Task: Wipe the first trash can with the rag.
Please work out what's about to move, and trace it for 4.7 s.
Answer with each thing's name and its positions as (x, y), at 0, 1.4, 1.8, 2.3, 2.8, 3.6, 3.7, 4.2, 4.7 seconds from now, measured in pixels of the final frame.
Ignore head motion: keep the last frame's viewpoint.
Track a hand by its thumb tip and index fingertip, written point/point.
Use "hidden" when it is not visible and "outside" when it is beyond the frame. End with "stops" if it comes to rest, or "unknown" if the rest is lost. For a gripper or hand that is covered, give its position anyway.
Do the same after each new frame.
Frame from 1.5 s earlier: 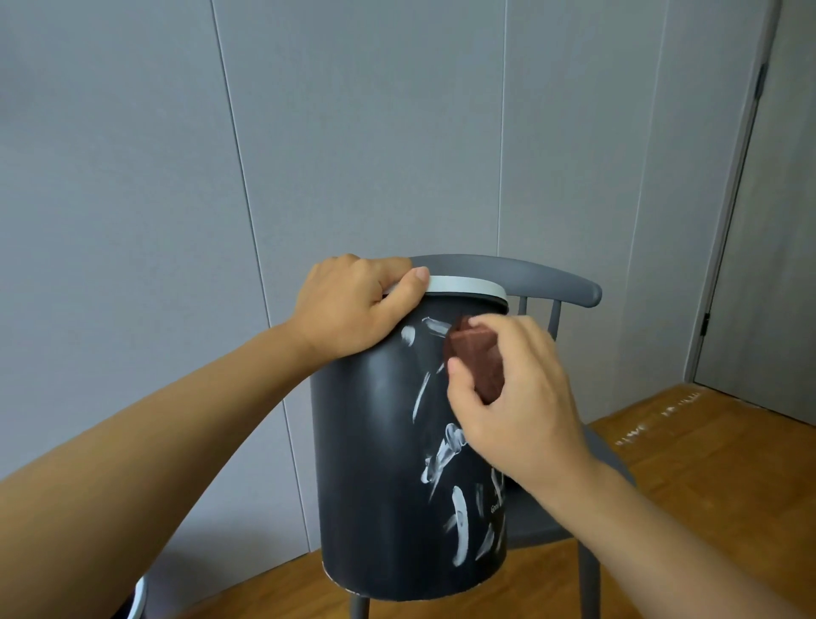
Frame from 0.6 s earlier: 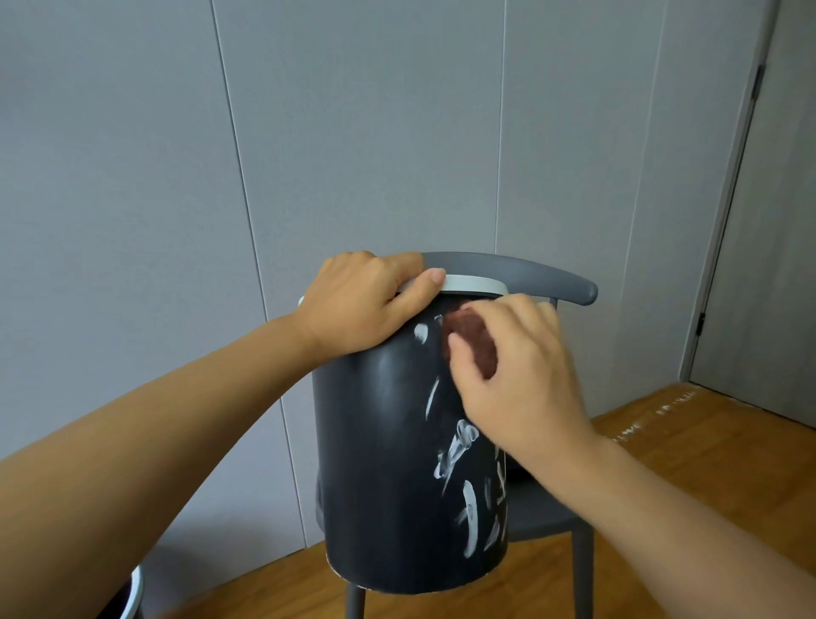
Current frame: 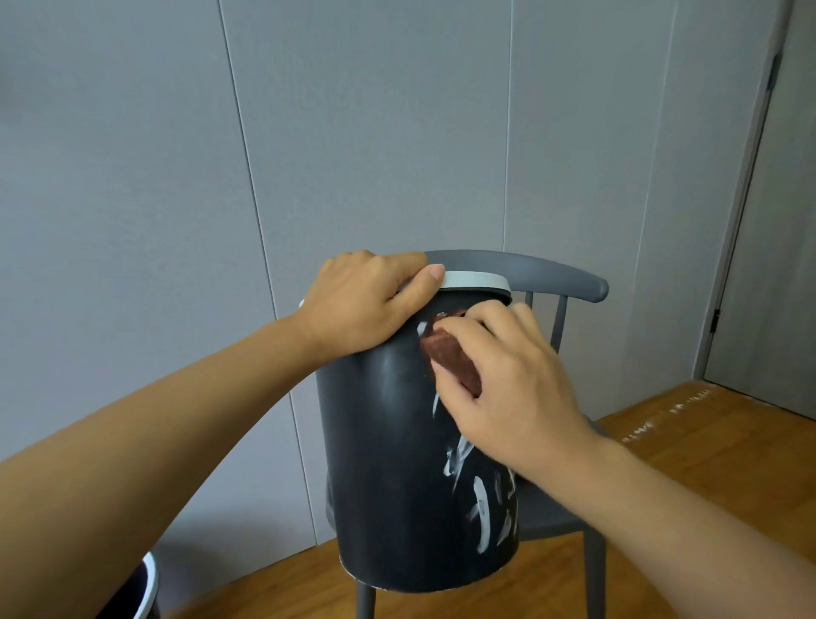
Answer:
black trash can with white deer print: (416, 431) (414, 430) (414, 432) (416, 427) (413, 419) (412, 417) (410, 416) (409, 413) (407, 407)
brown rag: (451, 352) (441, 347) (444, 345) (456, 340) (457, 387) (468, 319) (464, 324) (455, 344) (474, 387)
left hand: (433, 266)/(392, 295) (430, 262)/(398, 297) (431, 265)/(399, 297) (451, 272)/(421, 283) (442, 267)/(418, 278) (430, 264)/(409, 280) stops
right hand: (438, 355)/(441, 332) (435, 353)/(426, 329) (436, 355)/(428, 327) (434, 357)/(438, 316) (440, 399)/(444, 363) (459, 323)/(453, 290) (454, 326)/(452, 293) (443, 351)/(440, 319) (458, 389)/(458, 359)

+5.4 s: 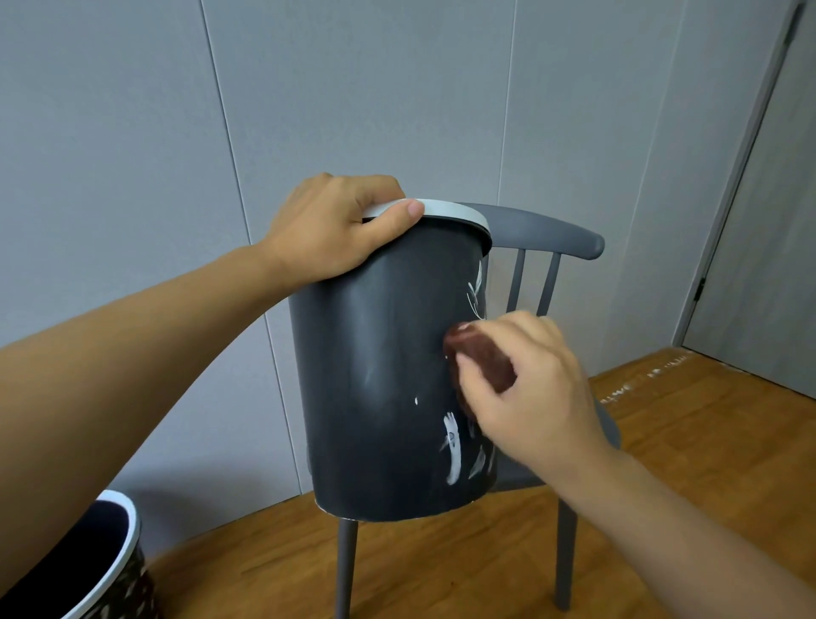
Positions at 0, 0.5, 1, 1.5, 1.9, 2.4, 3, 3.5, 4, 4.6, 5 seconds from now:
black trash can with white deer print: (391, 359) (396, 358) (393, 356) (392, 355) (391, 349) (390, 343) (386, 342) (386, 343) (390, 340) (382, 336) (383, 336)
brown rag: (479, 356) (471, 361) (443, 427) (446, 417) (446, 444) (450, 363) (444, 433) (448, 438) (461, 419) (451, 417) (433, 445)
left hand: (415, 197)/(397, 219) (422, 198)/(397, 219) (419, 197)/(393, 220) (417, 197)/(395, 218) (403, 197)/(401, 209) (426, 195)/(379, 210) (417, 194)/(370, 210) (419, 195)/(373, 210) (427, 195)/(382, 209) (414, 193)/(371, 207) (414, 193)/(367, 208)
right hand: (464, 358)/(462, 333) (455, 368)/(453, 340) (431, 431)/(424, 397) (432, 423)/(418, 401) (434, 459)/(418, 427) (427, 379)/(436, 329) (430, 448)/(424, 402) (428, 442)/(429, 410) (442, 424)/(440, 394) (430, 417)/(435, 392) (409, 455)/(409, 420)

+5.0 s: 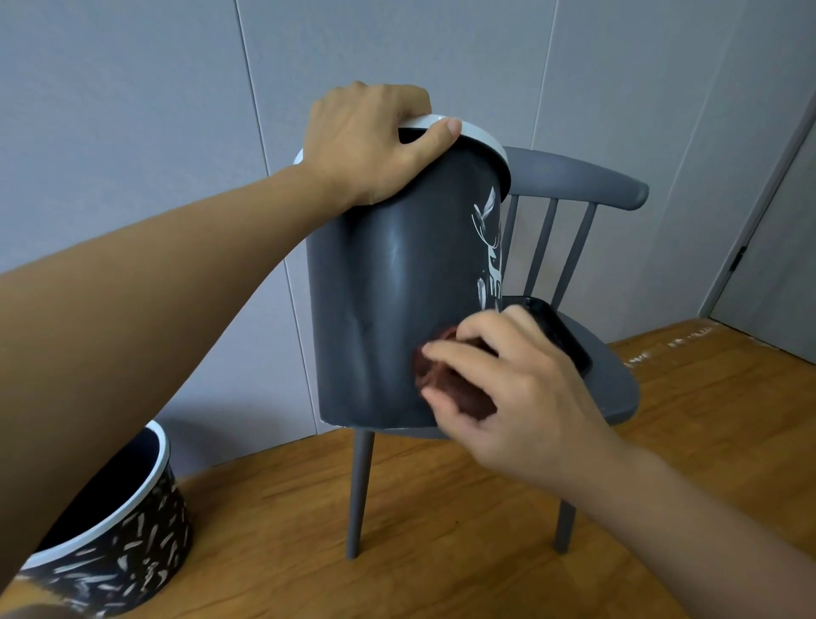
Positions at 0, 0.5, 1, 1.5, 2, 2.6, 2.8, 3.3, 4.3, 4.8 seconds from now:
black trash can with white deer print: (405, 274) (399, 271) (395, 271) (392, 271) (398, 283) (402, 293) (443, 300) (447, 305) stops
brown rag: (454, 380) (511, 367) (495, 365) (501, 396) (505, 342) (461, 332) (571, 254) (529, 209) (523, 216) (506, 256)
left hand: (448, 114)/(395, 132) (430, 112)/(386, 133) (421, 111)/(375, 135) (413, 111)/(371, 137) (413, 116)/(385, 138) (466, 120)/(384, 133) (475, 123)/(397, 144) (478, 118)/(405, 150) (476, 120)/(401, 152) (467, 121)/(394, 153)
right hand: (429, 388)/(431, 356) (490, 356)/(489, 332) (475, 355)/(472, 325) (475, 382)/(469, 366) (487, 328)/(482, 310) (442, 320)/(441, 296) (555, 223)/(549, 211) (543, 206)/(518, 169) (507, 214)/(516, 191) (489, 253)/(487, 227)

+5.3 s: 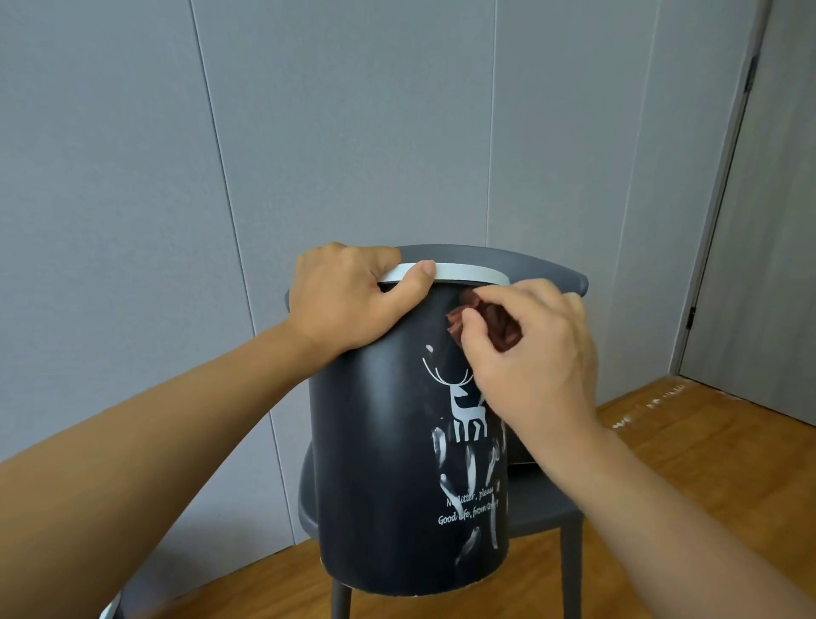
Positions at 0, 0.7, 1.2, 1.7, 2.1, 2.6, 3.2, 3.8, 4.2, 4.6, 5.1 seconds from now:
black trash can with white deer print: (409, 428) (403, 427) (400, 422) (401, 412) (408, 413) (406, 408) (404, 400) (399, 395) (397, 394) stops
brown rag: (488, 323) (445, 390) (440, 448) (452, 443) (455, 370) (461, 375) (455, 414) (464, 489) (469, 448) (475, 436) (474, 426)
left hand: (420, 261)/(356, 286) (414, 260)/(352, 290) (411, 259)/(348, 286) (411, 253)/(351, 276) (424, 254)/(362, 278) (419, 253)/(359, 276) (409, 247)/(353, 273) (401, 246)/(345, 273) (398, 246)/(343, 274) (391, 246)/(336, 274) (385, 245)/(332, 275)
right hand: (469, 312)/(474, 294) (426, 428)/(414, 369) (419, 461)/(416, 428) (427, 440)/(432, 412) (434, 371)/(439, 338) (447, 380)/(446, 341) (439, 419)/(435, 387) (439, 486)/(436, 464) (449, 450)/(446, 427) (458, 432)/(455, 406) (458, 420)/(457, 394)

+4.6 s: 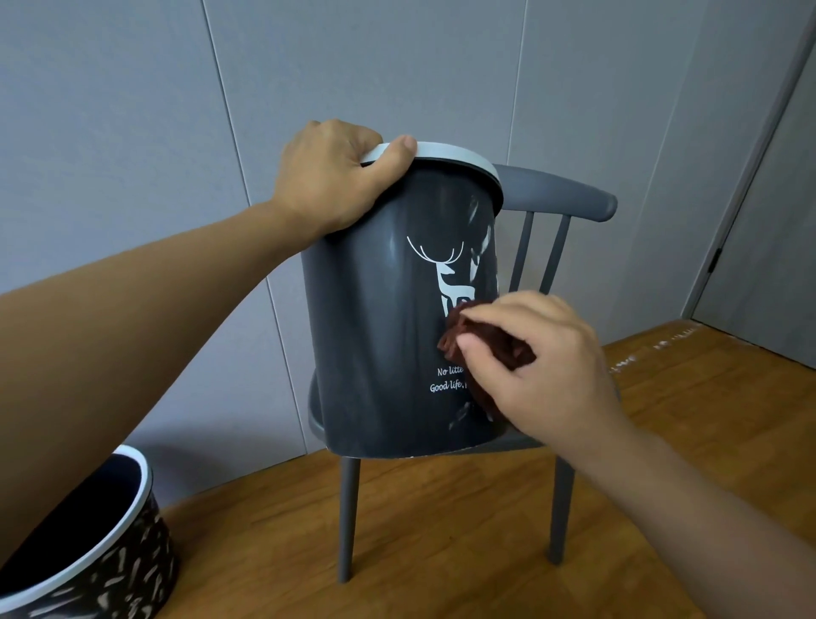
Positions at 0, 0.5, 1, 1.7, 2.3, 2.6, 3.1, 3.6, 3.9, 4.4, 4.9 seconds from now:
black trash can with white deer print: (403, 303) (401, 301) (399, 300) (404, 304) (401, 301) (398, 301) (397, 305) (416, 314) (430, 314) (415, 318) (415, 327)
brown rag: (486, 343) (485, 334) (483, 356) (487, 334) (469, 372) (457, 421) (450, 392) (482, 355) (558, 302) (466, 247) (468, 225)
left hand: (404, 138)/(342, 170) (397, 136)/(338, 171) (391, 138)/(335, 172) (404, 138)/(343, 169) (390, 137)/(332, 170) (384, 138)/(329, 171) (396, 148)/(327, 172) (461, 122)/(405, 154) (458, 124)/(401, 157) (426, 123)/(369, 170) (439, 126)/(382, 175)
right hand: (468, 338)/(466, 314) (469, 327)/(469, 303) (463, 349)/(464, 332) (469, 331)/(474, 311) (448, 373)/(453, 339) (434, 422)/(433, 393) (427, 402)/(427, 370) (457, 357)/(457, 328) (525, 278)/(543, 262) (457, 270)/(453, 218) (451, 231)/(461, 194)

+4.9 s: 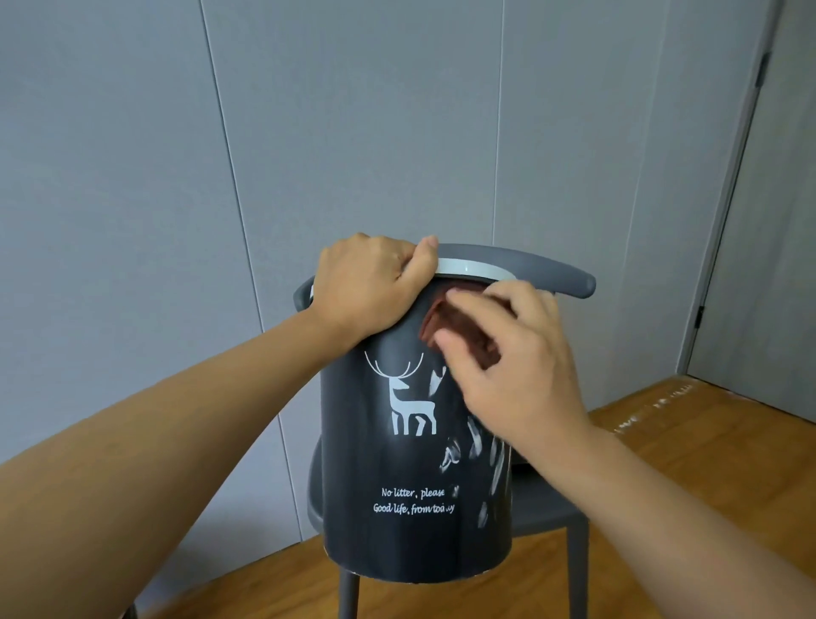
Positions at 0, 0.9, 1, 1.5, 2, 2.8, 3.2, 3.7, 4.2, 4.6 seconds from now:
black trash can with white deer print: (416, 420) (417, 420) (416, 420) (412, 417) (413, 411) (417, 410) (416, 398) (408, 401) (404, 398) (409, 409)
brown rag: (460, 324) (451, 402) (476, 335) (478, 325) (453, 387) (473, 420) (474, 505) (458, 531) (461, 524) (440, 329)
left hand: (430, 240)/(382, 281) (448, 247)/(380, 280) (456, 260)/(379, 279) (448, 264)/(374, 281) (447, 260)/(375, 277) (457, 258)/(382, 275) (453, 251)/(380, 267) (435, 251)/(364, 271) (427, 249)/(358, 272) (441, 256)/(366, 277)
right hand: (445, 331)/(453, 296) (431, 404)/(432, 371) (454, 337)/(460, 308) (459, 320)/(462, 293) (437, 383)/(436, 353) (452, 422)/(453, 395) (456, 503)/(454, 469) (441, 533)/(436, 507) (444, 520)/(438, 480) (425, 326)/(422, 304)

